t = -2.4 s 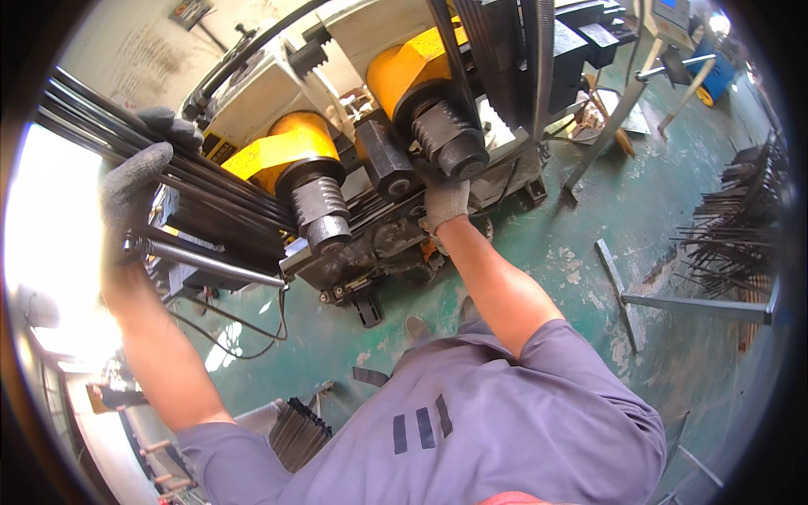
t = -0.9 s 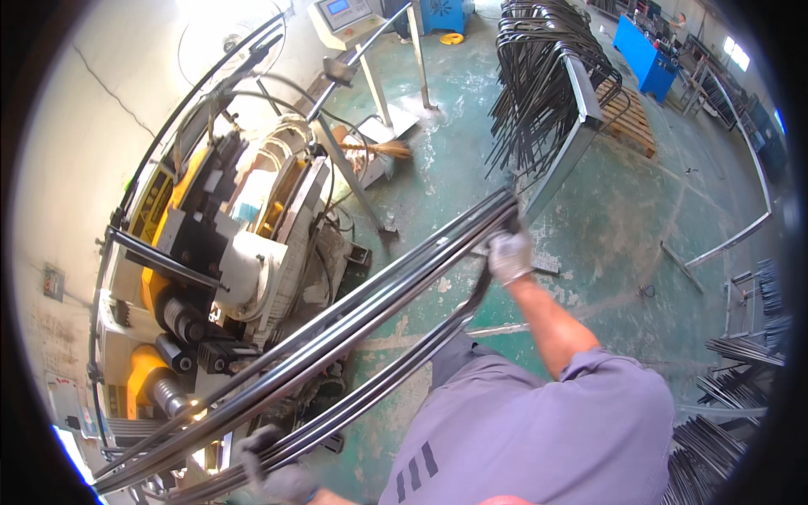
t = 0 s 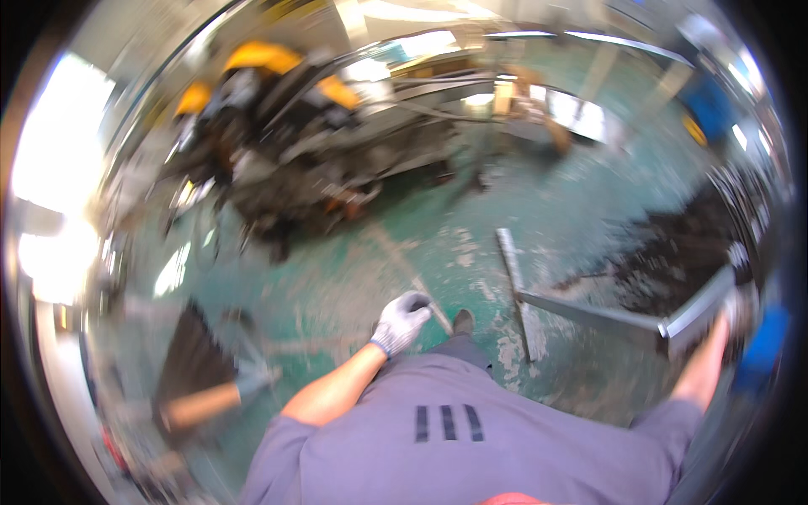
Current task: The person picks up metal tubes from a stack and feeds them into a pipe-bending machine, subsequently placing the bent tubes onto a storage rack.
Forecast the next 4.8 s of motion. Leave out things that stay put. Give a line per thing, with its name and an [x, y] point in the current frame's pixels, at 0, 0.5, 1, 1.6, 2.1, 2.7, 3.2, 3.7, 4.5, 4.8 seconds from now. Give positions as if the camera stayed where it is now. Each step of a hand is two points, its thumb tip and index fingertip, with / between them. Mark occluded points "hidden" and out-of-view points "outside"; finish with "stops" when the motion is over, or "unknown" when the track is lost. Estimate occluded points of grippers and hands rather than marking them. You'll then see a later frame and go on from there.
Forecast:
left hand: [427, 310]/[427, 303] [273, 340]/[273, 336] [167, 410]/[166, 412] [169, 404]/[166, 407] [168, 404]/[166, 406] [172, 376]/[167, 374] [166, 397]/[160, 395] [186, 380]/[182, 378] [193, 367]/[191, 365] [195, 365]/[194, 363]
right hand: [706, 264]/[711, 263] [432, 311]/[442, 305] [288, 283]/[290, 273] [219, 354]/[207, 337] [219, 349]/[221, 343] [209, 343]/[215, 335] [216, 339]/[217, 338] [215, 336]/[218, 336] [216, 336]/[218, 336] [208, 341]/[209, 337]

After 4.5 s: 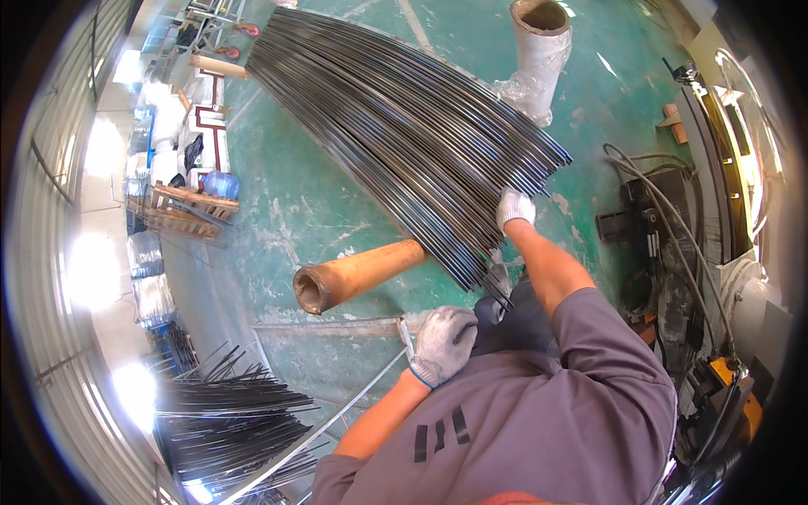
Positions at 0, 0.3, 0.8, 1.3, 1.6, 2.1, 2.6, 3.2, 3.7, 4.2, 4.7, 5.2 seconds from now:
bundle of dark metal tubes: [401, 136] [409, 143] [458, 202] [553, 308] [623, 324] [671, 362] [696, 389] [693, 395] [697, 396] [701, 391] [715, 402] [724, 386]
left hand: [471, 330]/[472, 323] [474, 320]/[475, 313] [446, 210]/[460, 217] [543, 244]/[551, 250] [697, 310]/[700, 305] [759, 264]/[761, 257] [761, 263]/[760, 273] [768, 249]/[767, 258] [765, 296]/[763, 307] [765, 317]/[760, 327] [747, 149]/[751, 169] [690, 35]/[692, 38]
right hand: [506, 202]/[506, 202] [500, 211]/[507, 203] [584, 437]/[595, 439] [607, 463]/[609, 463] [637, 463]/[647, 449] [666, 482]/[666, 477] [698, 455]/[698, 452] [699, 428]/[695, 429] [674, 462]/[672, 449] [665, 444]/[662, 434] [633, 426]/[629, 423] [595, 403]/[589, 401]

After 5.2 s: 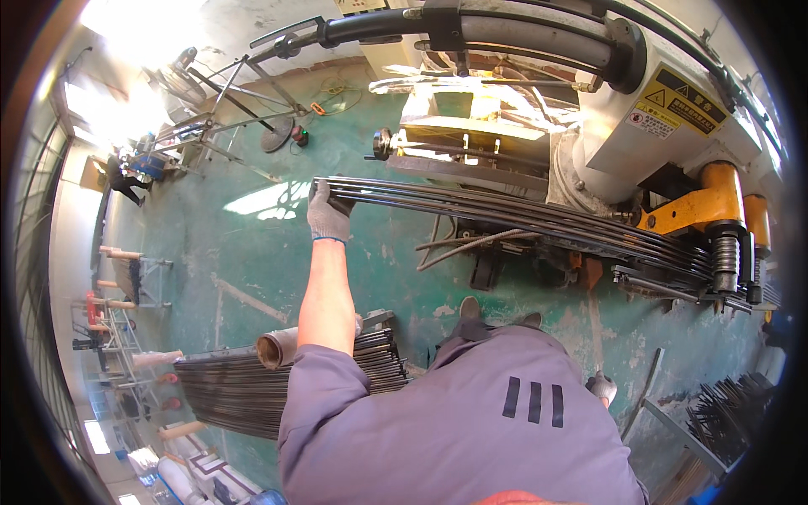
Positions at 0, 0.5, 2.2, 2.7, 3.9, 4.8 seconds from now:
bundle of dark metal tubes: [644, 245] [649, 251] [643, 253] [643, 253] [675, 240] [673, 230]
left hand: [322, 182]/[327, 176] [336, 184]/[333, 171] [547, 261]/[552, 250] [528, 226]/[540, 223] unknown
right hand: [601, 371]/[597, 374] [604, 353]/[600, 357] [621, 355]/[616, 361] [704, 306]/[704, 301] [735, 260]/[733, 252] [728, 258]/[729, 250]

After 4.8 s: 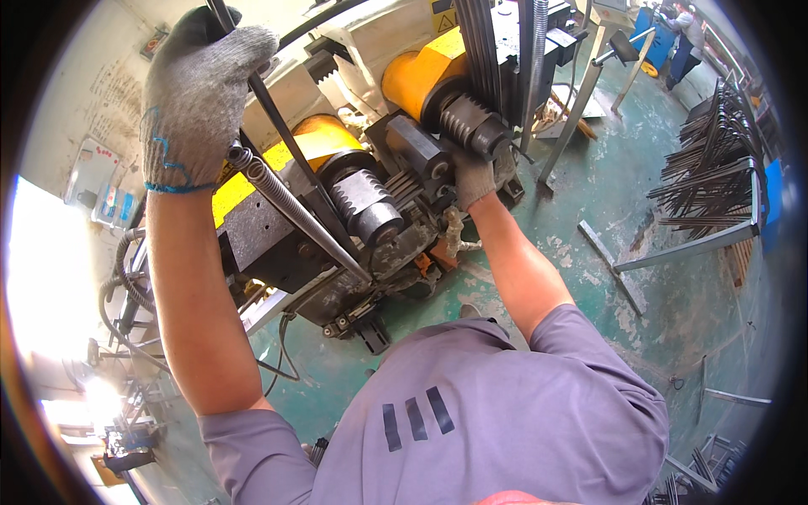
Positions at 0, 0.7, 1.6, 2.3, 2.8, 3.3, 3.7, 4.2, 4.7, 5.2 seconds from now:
bundle of dark metal tubes: [404, 187] [405, 193] [408, 206] [392, 217] [411, 221] [626, 288] [736, 272] [730, 153] hidden hidden
left hand: [270, 26]/[253, 22] [249, 37]/[237, 33] [237, 75]/[234, 59] [220, 92]/[216, 70] [186, 129]/[183, 110] [492, 331]/[489, 318] [638, 298]/[640, 290] [657, 301]/[649, 296] [537, 446]/[529, 443] outside
right hand: [443, 148]/[444, 138] [443, 150]/[443, 137] [443, 158]/[444, 149] [438, 170]/[433, 160] [460, 169]/[458, 162] [675, 253]/[675, 251] [759, 232]/[760, 231] [711, 214]/[713, 210] [621, 317]/[622, 311] [515, 363]/[510, 352]

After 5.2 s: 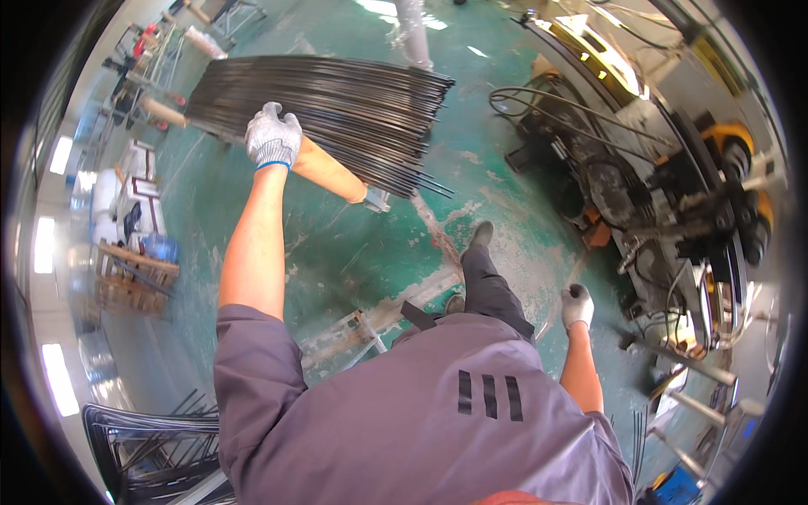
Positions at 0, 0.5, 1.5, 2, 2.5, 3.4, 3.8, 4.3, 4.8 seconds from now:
bundle of dark metal tubes: hidden hidden [325, 121] [319, 106] [364, 131] [589, 144] [654, 152] [687, 155] [693, 173]
left hand: [288, 114]/[278, 109] [283, 116]/[277, 115] [282, 121]/[275, 112] [302, 115]/[297, 105] [363, 135]/[375, 140] [549, 61]/[550, 62] [561, 7]/[567, 8] [575, 15]/[576, 13] [629, 58]/[634, 63]
right hand: [565, 291]/[572, 286] [408, 160]/[414, 141] [390, 144]/[399, 139] [392, 140]/[403, 138] [549, 235]/[568, 237] [661, 265]/[658, 251] [696, 290]/[694, 284] [719, 224]/[716, 232] [689, 224]/[690, 223]

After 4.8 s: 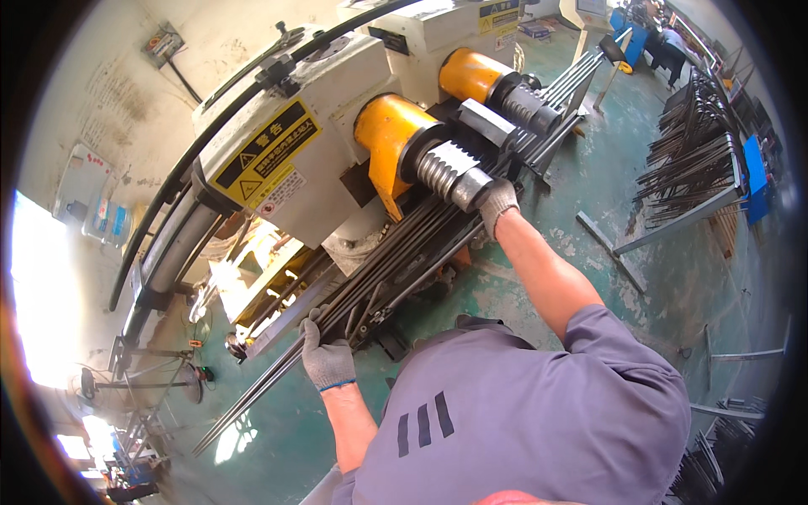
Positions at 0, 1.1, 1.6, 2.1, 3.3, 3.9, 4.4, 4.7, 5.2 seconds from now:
bundle of dark metal tubes: [436, 217] [436, 217] [410, 234] [323, 316] [319, 308] [422, 206] [439, 207] stops
left hand: [306, 323]/[311, 315] [290, 328]/[295, 317] [316, 322]/[324, 304] [217, 419]/[221, 405] [215, 417]/[217, 406] [252, 400]/[256, 386] [361, 334]/[362, 326] [346, 341]/[355, 336] [295, 349]/[307, 333]
right hand: [486, 207]/[480, 200] [504, 216]/[497, 224] [489, 251]/[488, 256] [549, 296]/[548, 301] [522, 316]/[523, 322] [521, 267]/[526, 272] [520, 268]/[523, 271] [535, 295]/[538, 298] [524, 199]/[522, 193]

